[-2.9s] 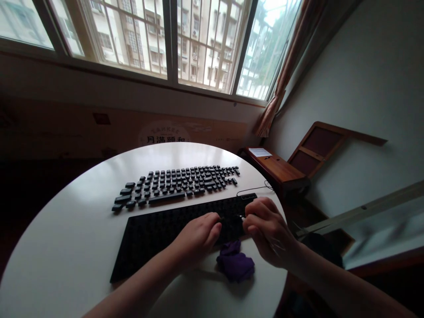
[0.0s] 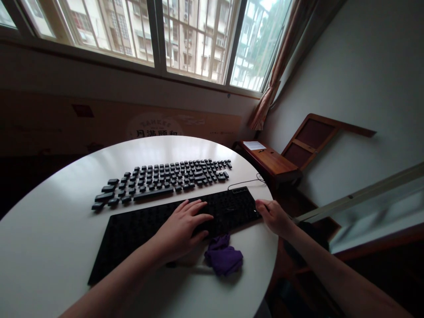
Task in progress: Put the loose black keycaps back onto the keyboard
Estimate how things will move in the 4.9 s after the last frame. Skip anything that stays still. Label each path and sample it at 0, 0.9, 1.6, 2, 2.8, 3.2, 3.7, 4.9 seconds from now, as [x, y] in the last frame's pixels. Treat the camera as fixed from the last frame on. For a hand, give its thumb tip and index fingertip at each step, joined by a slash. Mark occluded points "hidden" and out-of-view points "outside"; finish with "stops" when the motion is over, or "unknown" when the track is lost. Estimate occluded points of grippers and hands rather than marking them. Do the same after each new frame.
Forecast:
wire keycap puller with black handle: [262, 209] [237, 233] hidden hidden [221, 223] hidden hidden [177, 308]
black keycap: [256, 212] [208, 227] [226, 175] [223, 174] [218, 173] hidden hidden hidden
black keycap: hidden hidden hidden hidden [205, 218] [230, 176] [227, 177] hidden
left hand: [205, 232]/[213, 219] [216, 228]/[210, 238] [209, 220]/[205, 228] [208, 220]/[205, 228] [211, 221]/[208, 230] [203, 213]/[193, 228] [204, 217]/[192, 232] [160, 259]/[147, 279]
right hand: [255, 202]/[261, 214] [241, 231]/[226, 247] [229, 176]/[226, 173] [226, 177]/[223, 174] [209, 227]/[202, 223] [231, 178]/[230, 176] [228, 181]/[227, 178] outside/[161, 317]

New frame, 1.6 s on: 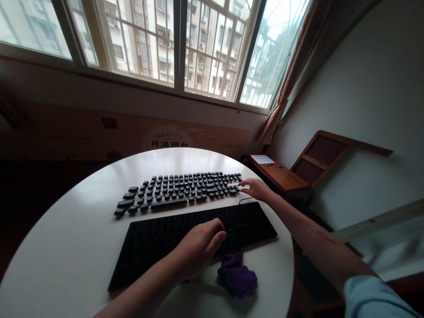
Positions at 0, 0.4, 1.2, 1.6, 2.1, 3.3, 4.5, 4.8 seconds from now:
purple cloth: [237, 276] [237, 276] [237, 276] [237, 276] [237, 276] [237, 276] [208, 250] [118, 243]
wire keycap puller with black handle: hidden hidden [237, 237] hidden hidden outside outside outside
black keycap: hidden hidden [221, 230] [242, 189] [238, 190] hidden hidden hidden
left hand: [225, 233]/[221, 240] [225, 232]/[221, 241] [228, 233]/[224, 242] [219, 225]/[209, 239] [220, 229]/[208, 244] [185, 266]/[173, 285] outside/[136, 280] [125, 312]/[142, 270]
right hand: [241, 189]/[238, 185] [238, 190]/[235, 187] [226, 239]/[219, 234] [243, 191]/[242, 189] [240, 193]/[238, 190] outside [222, 262]/[207, 264] [125, 241]/[124, 244]

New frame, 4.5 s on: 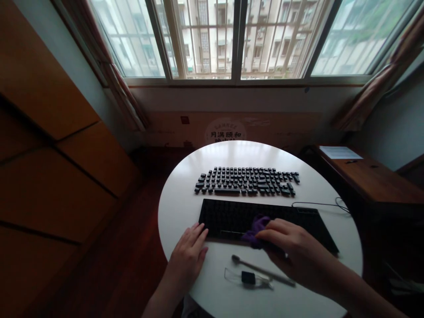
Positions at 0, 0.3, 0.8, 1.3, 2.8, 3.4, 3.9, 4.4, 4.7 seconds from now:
purple cloth: [257, 232] [199, 206] [247, 212] [214, 243] [212, 227] [212, 227] [212, 227] [209, 227] [208, 223]
left hand: [203, 247]/[210, 231] [205, 244]/[212, 226] [205, 237]/[214, 223] [204, 238]/[206, 225] [196, 264]/[197, 242] unknown
right hand: [268, 245]/[256, 241] [203, 206]/[202, 208] [248, 211]/[248, 215] [214, 225]/[210, 228] unknown

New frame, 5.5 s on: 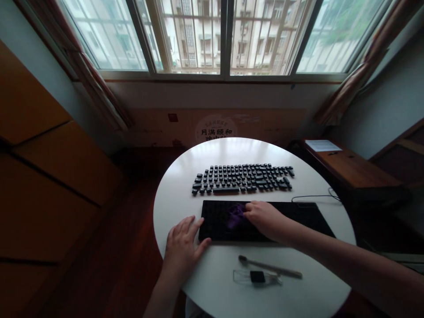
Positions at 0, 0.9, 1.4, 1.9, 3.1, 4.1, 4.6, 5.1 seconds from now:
purple cloth: [236, 218] [324, 216] [219, 212] [314, 220] [283, 202] [267, 200] [259, 199] [237, 204]
right hand: [251, 219]/[250, 223] [342, 223]/[331, 226] [236, 220]/[236, 220] [324, 223]/[310, 216] [297, 209]/[287, 202] [197, 210]/[196, 208] [270, 203]/[263, 206] [247, 202]/[239, 205]

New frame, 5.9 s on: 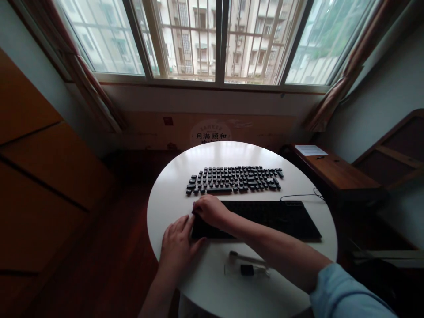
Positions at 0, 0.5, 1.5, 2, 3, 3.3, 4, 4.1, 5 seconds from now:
purple cloth: [194, 212] [198, 225] [199, 223] [227, 208] [294, 203] [250, 195] [290, 203] [286, 201] [318, 207]
right hand: [196, 214]/[193, 217] [202, 232]/[197, 235] [206, 228]/[202, 233] [236, 215]/[229, 215] [304, 209]/[294, 210] [256, 199]/[249, 200] [300, 202]/[294, 207] [294, 199]/[289, 204] [325, 206]/[317, 210]

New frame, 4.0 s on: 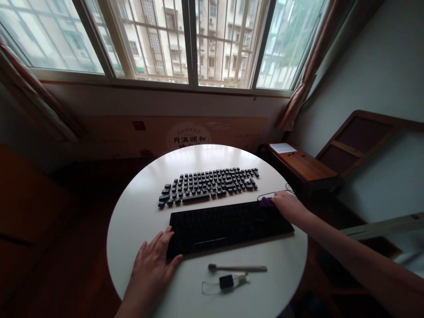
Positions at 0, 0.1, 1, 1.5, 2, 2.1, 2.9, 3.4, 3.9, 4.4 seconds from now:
purple cloth: [266, 202] [262, 202] [290, 202] [285, 202] [161, 251] [184, 236] [255, 226] [292, 221] [165, 245] [294, 212]
left hand: [174, 253]/[173, 233] [174, 253]/[173, 233] [174, 252]/[172, 232] [174, 252]/[172, 232] [171, 256]/[171, 233] [173, 253]/[170, 231] [172, 251]/[166, 224] [174, 250]/[167, 224] [171, 250]/[164, 223] [173, 249]/[167, 225]
right hand: [275, 201]/[270, 206] [269, 199]/[265, 204] [296, 201]/[290, 206] [284, 197]/[280, 200] [169, 253]/[169, 252] [194, 245]/[193, 247] [180, 255]/[181, 255] [298, 220]/[292, 220] [173, 244]/[170, 240] [295, 208]/[292, 213]

